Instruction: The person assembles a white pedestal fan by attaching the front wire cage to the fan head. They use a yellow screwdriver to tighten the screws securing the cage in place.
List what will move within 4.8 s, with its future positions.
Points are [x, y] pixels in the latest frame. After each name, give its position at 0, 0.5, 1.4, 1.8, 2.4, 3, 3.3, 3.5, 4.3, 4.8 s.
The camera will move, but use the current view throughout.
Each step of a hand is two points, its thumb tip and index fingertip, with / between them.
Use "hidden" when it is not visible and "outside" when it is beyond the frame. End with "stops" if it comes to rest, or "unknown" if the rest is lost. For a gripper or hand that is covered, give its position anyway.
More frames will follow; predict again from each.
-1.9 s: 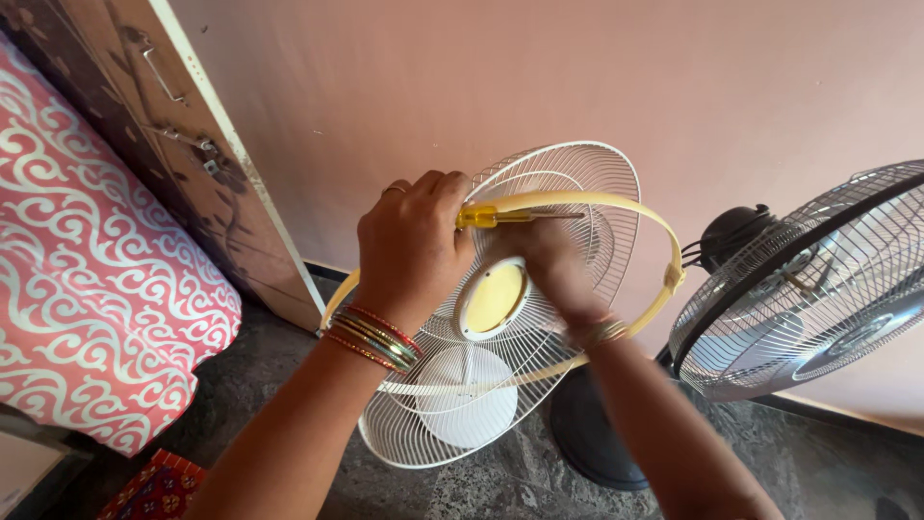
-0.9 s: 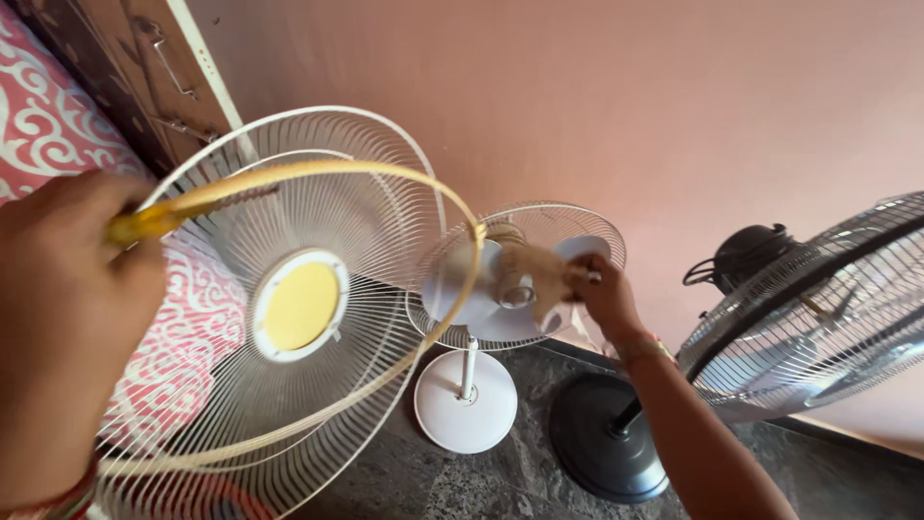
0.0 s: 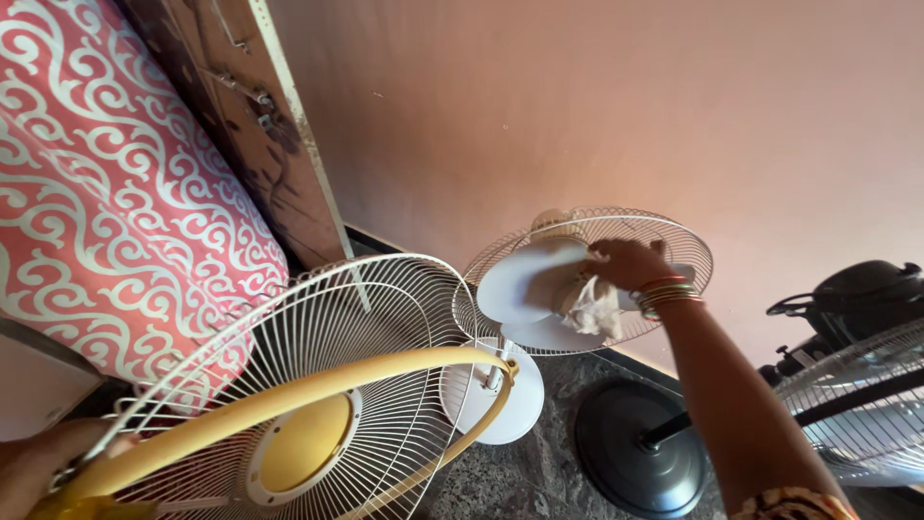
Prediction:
white wire fan cage with yellow rim: [305, 442] [441, 411] [603, 341] [639, 356] [579, 402] [569, 326] [553, 315] [531, 321] [551, 341] [546, 403]
yellow screwdriver: [123, 510] [427, 389] [416, 365] [396, 349] [376, 335] [287, 323] [257, 329] [239, 362] [431, 375] [521, 381]
crumpled beige cloth: [589, 303] [598, 303] [637, 304] stops
left hand: [138, 425]/[122, 385] [386, 379]/[401, 330] [420, 344]/[444, 337] [411, 327]/[447, 310] [415, 370]/[416, 317] [365, 328]/[364, 269] [337, 332]/[334, 270] [317, 358]/[320, 332] [333, 411]/[341, 382] [507, 313]/[528, 324]
right hand: [580, 267]/[589, 249] [556, 372]/[558, 279] [800, 189]/[795, 186] [817, 198]/[829, 209] [732, 296]/[721, 306] [801, 356]/[741, 345] [796, 389]/[693, 353] [744, 360]/[709, 338] [667, 288]/[669, 281] [597, 349]/[579, 324]

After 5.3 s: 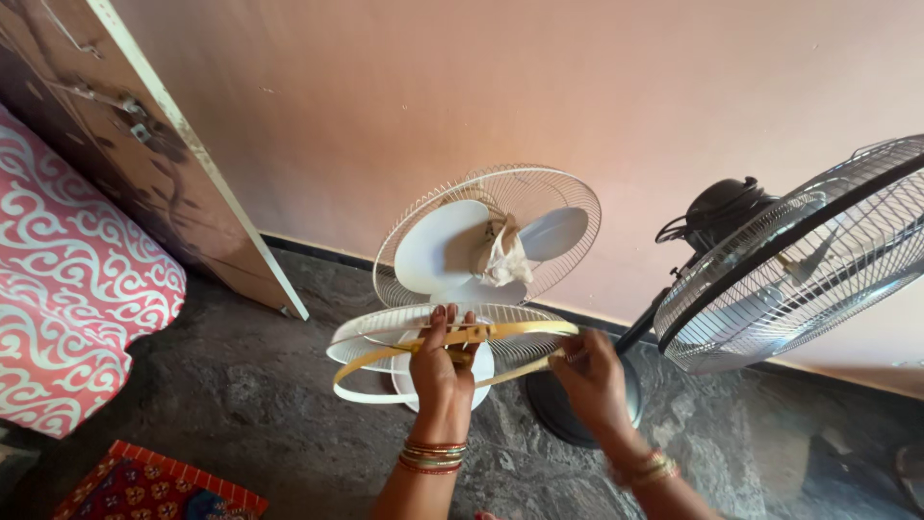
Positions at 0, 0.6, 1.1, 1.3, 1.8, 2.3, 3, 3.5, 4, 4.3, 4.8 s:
white wire fan cage with yellow rim: [456, 347] [468, 371] [477, 413] [475, 438] [471, 446] [476, 461] [485, 440] [420, 429] [406, 378] [426, 373] [437, 401]
yellow screwdriver: [440, 352] [454, 383] [457, 430] [457, 446] [453, 470] [453, 484] [451, 465] [390, 430] [376, 409] [373, 420] [379, 438]
left hand: [439, 315]/[442, 308] [447, 346]/[450, 337] [458, 387]/[461, 383] [456, 404]/[462, 400] [466, 430]/[473, 426] [488, 458]/[489, 451] [476, 433]/[479, 427] [411, 395]/[414, 394] [392, 376]/[387, 367] [385, 388]/[384, 379] [391, 403]/[394, 406]
right hand: [541, 349]/[541, 332] [536, 350]/[525, 354] [535, 380]/[522, 384] [529, 403]/[518, 408] [539, 427]/[527, 433] [545, 429]/[532, 434] [541, 417]/[526, 419] [569, 377]/[548, 405] [534, 347]/[530, 353] [553, 345]/[541, 346] [552, 356]/[546, 363]

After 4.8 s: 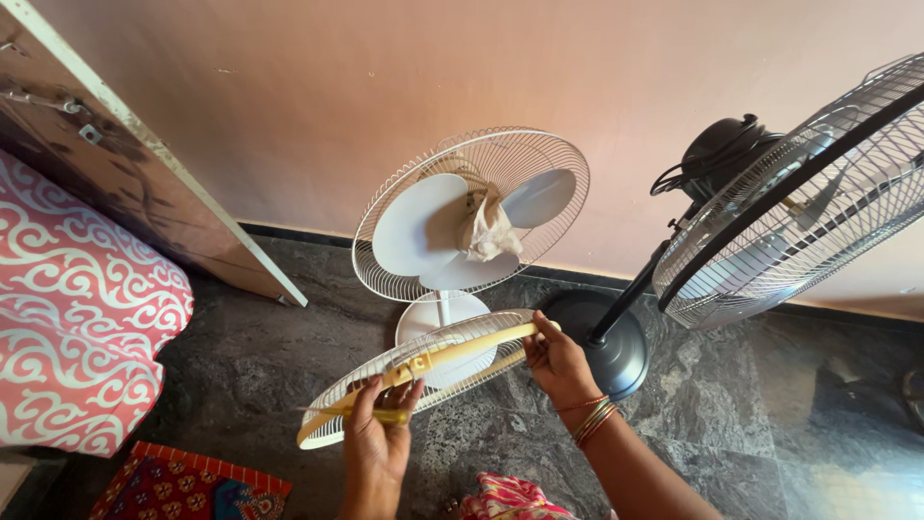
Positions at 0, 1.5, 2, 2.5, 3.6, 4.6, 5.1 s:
white wire fan cage with yellow rim: [426, 373] [388, 361] [385, 367] [384, 364] [374, 363] [348, 382] [358, 379]
yellow screwdriver: [368, 415] [459, 347] [439, 353] [431, 353] [419, 359] [370, 371] [362, 362]
left hand: [377, 379]/[381, 382] [339, 337]/[345, 334] [302, 314]/[307, 314] [298, 309]/[305, 310] [299, 314]/[303, 314] [271, 314]/[270, 308] [263, 299]/[264, 300]
right hand: [542, 316]/[536, 324] [497, 360]/[495, 337] [484, 371]/[486, 348] [469, 373]/[470, 348] [460, 388]/[460, 354] [413, 413]/[397, 372] [405, 405]/[395, 369]

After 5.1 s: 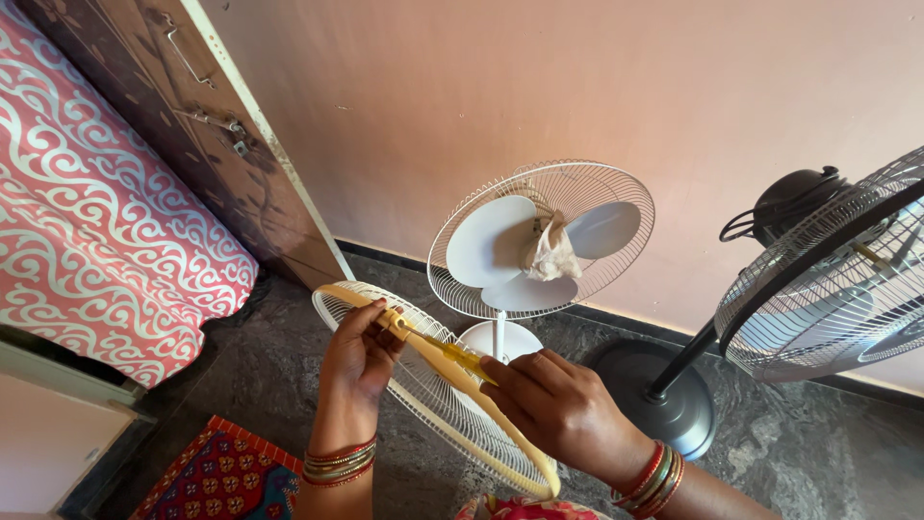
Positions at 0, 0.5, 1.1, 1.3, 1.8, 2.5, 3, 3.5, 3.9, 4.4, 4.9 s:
white wire fan cage with yellow rim: [439, 387] [442, 385] [443, 385] [445, 385] [447, 384] [455, 385] [460, 383] [466, 390] [472, 391] [480, 393] [482, 389]
yellow screwdriver: [459, 355] [466, 354] [470, 352] [472, 352] [467, 358] [479, 362] [495, 360] [500, 362] [506, 369] [513, 366] [503, 360]
left hand: [374, 304]/[374, 306] [379, 303]/[379, 305] [382, 305]/[382, 308] [383, 306]/[384, 308] [387, 309]/[389, 313] [405, 310]/[408, 316] [416, 313]/[412, 318] [429, 321]/[425, 326] [439, 325]/[436, 329] [451, 326]/[445, 329] [455, 328]/[448, 330]
right hand: [490, 399]/[486, 364] [492, 391]/[499, 355] [496, 386]/[502, 355] [497, 382]/[504, 354] [486, 402]/[491, 359] [494, 389]/[506, 368] [500, 378]/[527, 365] [497, 377]/[526, 366] [500, 376]/[521, 362] stops

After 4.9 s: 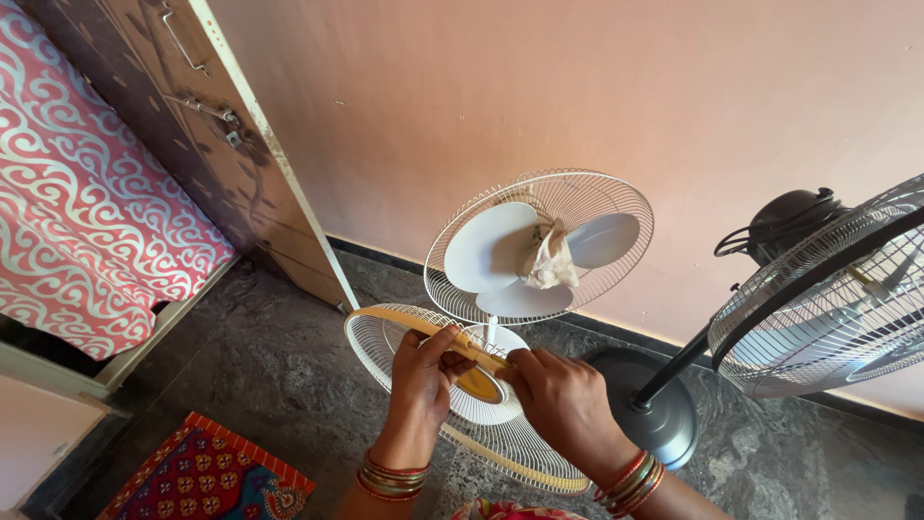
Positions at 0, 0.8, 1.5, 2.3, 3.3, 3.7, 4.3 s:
white wire fan cage with yellow rim: [475, 390] [485, 365] [506, 319] [533, 307] [553, 275] [557, 267] [556, 264]
yellow screwdriver: [498, 361] [504, 302] [553, 174] [589, 142] [716, 73] [747, 54] [729, 73]
left hand: [450, 328]/[442, 329] [437, 298]/[444, 296] [341, 289]/[339, 289] [378, 293]/[371, 299] [419, 347]/[414, 334] [420, 343]/[416, 322] [427, 337]/[427, 327]
right hand: [501, 375]/[517, 369] [513, 307]/[513, 301] [566, 179]/[571, 173] [589, 150]/[603, 142] [704, 97]/[722, 93] [720, 80]/[735, 80] [706, 99]/[714, 103]

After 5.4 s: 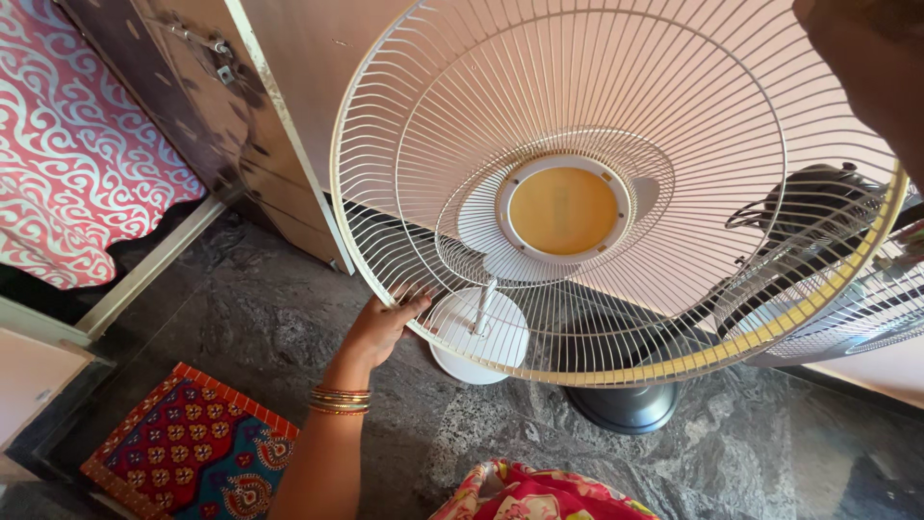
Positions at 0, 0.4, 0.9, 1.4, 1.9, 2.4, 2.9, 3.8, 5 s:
white wire fan cage with yellow rim: [564, 211] [572, 227] [585, 250] [533, 229] [503, 186] [501, 177] [506, 190] [502, 173] [508, 187]
yellow screwdriver: hidden hidden [749, 23] [893, 172] [678, 306] [686, 282] [686, 279] [787, 202] [828, 132]
left hand: [425, 299]/[427, 297] [431, 317]/[434, 320] [452, 357]/[451, 310] [443, 367]/[430, 326] [435, 359]/[454, 341] [449, 356]/[469, 336] [462, 357]/[434, 327] [443, 339]/[404, 307] [449, 347]/[424, 313]
right hand: [801, 20]/[802, 30] [792, 35]/[793, 44] [740, 47]/[768, 21] [857, 183]/[841, 185] [663, 305]/[646, 288] [647, 281]/[651, 273] [646, 278]/[652, 270] [718, 217]/[721, 197] [758, 147]/[758, 134]

